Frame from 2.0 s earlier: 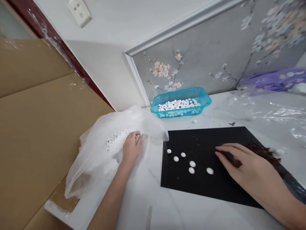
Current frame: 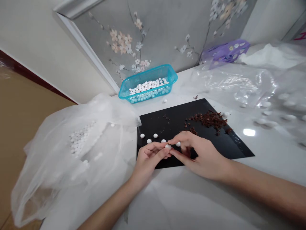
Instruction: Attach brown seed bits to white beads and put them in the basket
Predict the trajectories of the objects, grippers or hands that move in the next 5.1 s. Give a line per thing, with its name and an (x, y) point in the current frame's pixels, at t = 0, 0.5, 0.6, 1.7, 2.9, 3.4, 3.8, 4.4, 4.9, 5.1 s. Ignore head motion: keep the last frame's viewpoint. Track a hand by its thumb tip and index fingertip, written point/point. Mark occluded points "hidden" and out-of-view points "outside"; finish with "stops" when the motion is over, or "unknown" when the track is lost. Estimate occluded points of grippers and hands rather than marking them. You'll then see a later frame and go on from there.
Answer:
white bead: (168, 147) (168, 148) (168, 148) (168, 150) (163, 143) (151, 138) (148, 128) stops
left hand: (169, 148)/(169, 147) (169, 149)/(169, 148) (169, 150)/(170, 148) (169, 151)/(170, 151) (161, 142)/(165, 142) (151, 140)/(154, 136) (140, 135)/(141, 128) (115, 131)/(117, 127) (112, 129)/(111, 127) (112, 127)/(109, 128)
right hand: (174, 150)/(169, 146) (174, 151)/(173, 151) (175, 152)/(175, 152) (176, 152)/(179, 156) (189, 124)/(187, 125) (189, 122)/(187, 123) (189, 123)/(184, 124) (190, 123)/(184, 123) (189, 122)/(184, 122) (189, 123)/(182, 123)

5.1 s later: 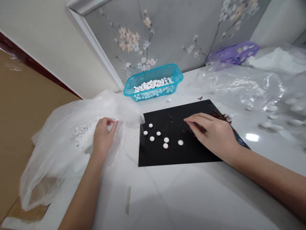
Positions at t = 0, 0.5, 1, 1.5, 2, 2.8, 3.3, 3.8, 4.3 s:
white bead: (115, 121) (165, 143) (170, 149) (169, 150) (171, 150) (170, 151) (170, 148) (158, 143) (155, 142)
left hand: (116, 122)/(113, 123) (166, 145)/(166, 142) (174, 155)/(167, 150) (174, 154)/(167, 151) (175, 155)/(168, 153) (176, 156)/(168, 155) (173, 151)/(170, 150) (162, 146)/(164, 138) (122, 125)/(122, 123)
right hand: (192, 122)/(185, 122) (185, 131)/(183, 128) (181, 145)/(176, 145) (182, 147)/(174, 149) (179, 154)/(172, 150) (180, 152)/(173, 155) (181, 142)/(177, 137) (194, 124)/(193, 127) (192, 123)/(190, 123)

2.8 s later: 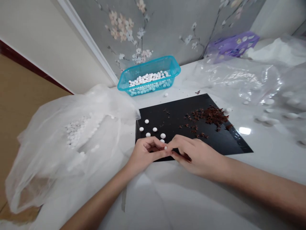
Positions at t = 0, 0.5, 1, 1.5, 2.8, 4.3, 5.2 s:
white bead: (166, 148) (167, 145) (154, 140) (151, 139) stops
white bead: hidden hidden hidden hidden (128, 120) (167, 144) (156, 135)
left hand: (172, 153)/(164, 152) (169, 148)/(166, 147) (158, 143)/(161, 134) (116, 122)/(117, 120) (132, 123)/(126, 126) (167, 145)/(166, 146) (156, 138)/(157, 134)
right hand: (176, 149)/(170, 152) (178, 138)/(173, 134) (191, 120)/(190, 123) (189, 118)/(187, 119) (186, 119)/(183, 119) (170, 147)/(171, 149) (188, 117)/(182, 114)

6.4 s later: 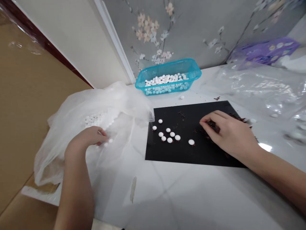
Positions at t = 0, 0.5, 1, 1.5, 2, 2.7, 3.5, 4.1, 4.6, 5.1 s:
white bead: hidden (112, 130) (119, 119) (172, 146) (176, 151) (177, 151) (176, 148) (167, 143) stops
left hand: (109, 140)/(106, 139) (119, 133)/(120, 128) (121, 121)/(120, 120) (177, 151)/(174, 143) (181, 154)/(177, 137) (183, 154)/(176, 138) (177, 151)/(177, 141) (148, 128)/(148, 121) (105, 135)/(107, 132) (138, 121)/(135, 121)
right hand: (204, 123)/(204, 124) (204, 124)/(204, 125) (204, 123)/(202, 124) (197, 130)/(193, 133) (185, 147)/(182, 150) (185, 153)/(183, 158) (199, 130)/(194, 132) (200, 130)/(192, 129) (198, 130)/(196, 133) (197, 129)/(197, 131)

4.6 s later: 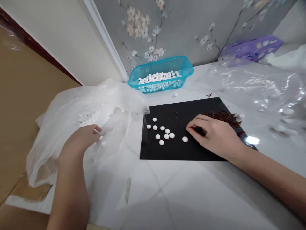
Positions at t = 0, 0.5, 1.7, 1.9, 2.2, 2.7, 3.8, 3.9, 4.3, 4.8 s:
white bead: hidden (130, 117) (173, 148) (174, 149) (174, 149) (174, 149) (174, 142) stops
white bead: hidden hidden hidden hidden hidden hidden hidden hidden (104, 126) (172, 153)
left hand: (98, 137)/(100, 133) (131, 121)/(128, 121) (174, 153)/(171, 146) (175, 152)/(172, 145) (174, 153)/(172, 145) (175, 152)/(172, 145) (144, 128)/(146, 124) (116, 123)/(117, 122) (107, 128)/(106, 127) (172, 157)/(173, 141)
right hand: (191, 128)/(190, 130) (190, 127)/(190, 129) (181, 152)/(179, 156) (182, 150)/(179, 153) (182, 149)/(177, 150) (183, 154)/(181, 159) (195, 126)/(192, 128) (195, 126)/(193, 128) (191, 126)/(190, 128) (177, 145)/(179, 152)

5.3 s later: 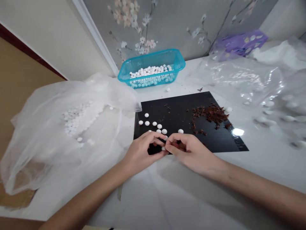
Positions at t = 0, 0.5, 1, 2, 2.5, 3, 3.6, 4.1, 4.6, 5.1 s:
white bead: (164, 148) (163, 148) (163, 149) (161, 141) (160, 139) (160, 139) (160, 139) (160, 139) hidden hidden
white bead: hidden hidden hidden hidden hidden hidden hidden (100, 116) (167, 156) (166, 156)
left hand: (165, 151)/(165, 139) (164, 151)/(164, 141) (164, 151)/(163, 146) (161, 142)/(163, 138) (99, 123)/(99, 125) unknown
right hand: (167, 148)/(169, 153) (165, 146)/(168, 152) (164, 148)/(171, 150) (192, 123)/(194, 130) (188, 119)/(186, 119) (187, 119)/(185, 119) (187, 121)/(183, 122) (182, 124)/(179, 125) (169, 145)/(170, 152) (168, 156)/(169, 159)

